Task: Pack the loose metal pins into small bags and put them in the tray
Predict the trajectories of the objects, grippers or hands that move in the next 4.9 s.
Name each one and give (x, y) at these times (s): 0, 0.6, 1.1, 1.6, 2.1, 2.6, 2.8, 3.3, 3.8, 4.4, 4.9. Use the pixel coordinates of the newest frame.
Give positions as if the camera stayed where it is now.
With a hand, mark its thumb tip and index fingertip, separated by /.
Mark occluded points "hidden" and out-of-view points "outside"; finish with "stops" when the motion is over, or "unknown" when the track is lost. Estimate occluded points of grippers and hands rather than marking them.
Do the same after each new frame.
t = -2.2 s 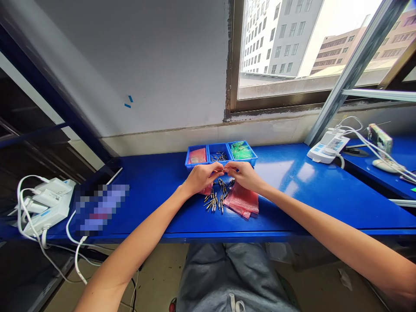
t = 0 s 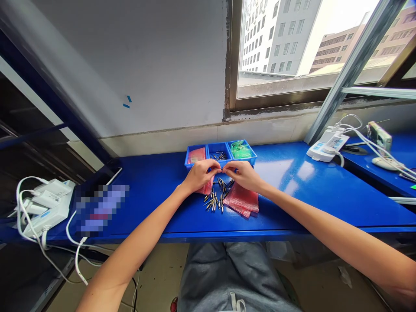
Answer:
metal pin: (222, 171) (220, 173) (221, 173) (221, 170) (221, 169) (224, 170) (225, 170) (223, 160) hidden hidden hidden
left hand: (221, 170)/(220, 170) (221, 173)/(221, 174) (222, 172)/(224, 168) (222, 171)/(222, 167) (222, 172)/(222, 167) (225, 177)/(225, 172) (226, 175)/(227, 174) (217, 164)/(218, 155) (217, 170)/(222, 166) (216, 180)/(220, 177) (217, 180)/(221, 177)
right hand: (223, 170)/(222, 175) (220, 172)/(225, 178) (221, 176)/(225, 178) (223, 174)/(221, 177) (224, 169)/(223, 173) (227, 170)/(224, 170) (225, 171)/(221, 173) (227, 163)/(226, 167) (234, 158)/(233, 162) (224, 173)/(224, 177) (224, 178)/(223, 180)

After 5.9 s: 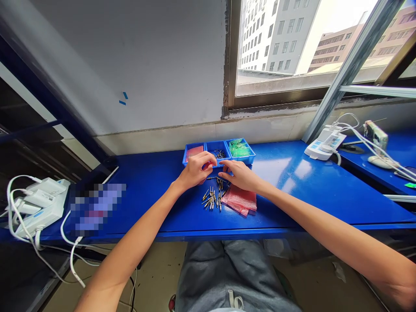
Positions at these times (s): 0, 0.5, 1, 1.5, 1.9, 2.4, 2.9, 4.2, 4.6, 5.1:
small pink plastic bag: (205, 167) (217, 167) (220, 162) (219, 163) (219, 165) (225, 162) (222, 154) (216, 156) (219, 160) (223, 161)
left hand: (211, 165)/(216, 167) (219, 167)/(222, 170) (220, 166)/(222, 157) (216, 162)/(219, 160) (217, 162)/(218, 161) (222, 174)/(220, 159) (213, 162)/(221, 154) (216, 167)/(216, 157) (217, 163)/(219, 158) (225, 176)/(223, 157)
right hand: (219, 174)/(217, 166) (219, 169)/(220, 171) (225, 162)/(226, 166) (222, 163)/(220, 164) (222, 164)/(217, 163) (225, 158)/(221, 157) (230, 153)/(221, 154) (225, 164)/(218, 160) (227, 160)/(225, 154) (225, 161)/(224, 164)

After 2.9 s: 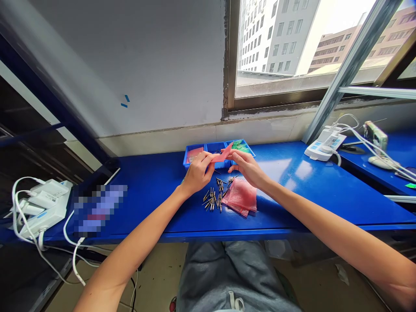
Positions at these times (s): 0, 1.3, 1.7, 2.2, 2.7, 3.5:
small pink plastic bag: (222, 156) (216, 157) (219, 161) (223, 162) (220, 161) (199, 155)
left hand: (213, 163)/(221, 155) (216, 168)/(216, 158) (217, 164)/(220, 160) (225, 177)/(223, 158) (215, 165)/(225, 156) (199, 157)/(201, 153)
right hand: (230, 154)/(221, 155) (225, 165)/(218, 161) (227, 161)/(225, 155) (225, 162)/(224, 165) (229, 154)/(221, 158) (225, 158)/(220, 160)

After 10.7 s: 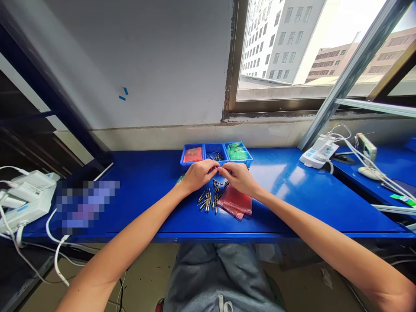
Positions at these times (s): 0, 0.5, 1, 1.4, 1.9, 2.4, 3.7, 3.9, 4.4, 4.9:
metal pin: (218, 168) (220, 167) (219, 167) (220, 165) (221, 156) hidden hidden hidden hidden hidden
left hand: (218, 169)/(220, 167) (219, 169)/(220, 169) (217, 170)/(222, 167) (217, 170)/(221, 168) (214, 165)/(219, 160) (216, 178)/(218, 178) (219, 171)/(221, 168) stops
right hand: (219, 168)/(221, 177) (220, 170)/(219, 172) (219, 169)/(220, 173) (222, 169)/(219, 169) (229, 158)/(227, 161) (222, 170)/(222, 175) (219, 170)/(222, 176) (217, 171)/(221, 178) (223, 168)/(219, 171) (221, 172)/(219, 176)

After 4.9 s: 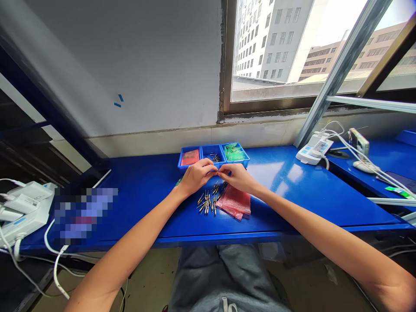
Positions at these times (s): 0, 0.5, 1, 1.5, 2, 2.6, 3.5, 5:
metal pin: (217, 171) (218, 169) (217, 168) (219, 168) (218, 168) (220, 160) hidden hidden
left hand: (216, 172)/(217, 171) (215, 174)/(218, 172) (216, 170)/(219, 164) (216, 171)/(219, 170) (216, 169)/(218, 168) (211, 166)/(214, 162) (214, 183)/(215, 184) (216, 174)/(217, 172)
right hand: (219, 173)/(217, 177) (219, 170)/(218, 173) (219, 171)/(220, 175) (219, 169)/(218, 174) (217, 170)/(216, 173) (224, 163)/(226, 167) (220, 177)/(218, 179) (220, 173)/(220, 177)

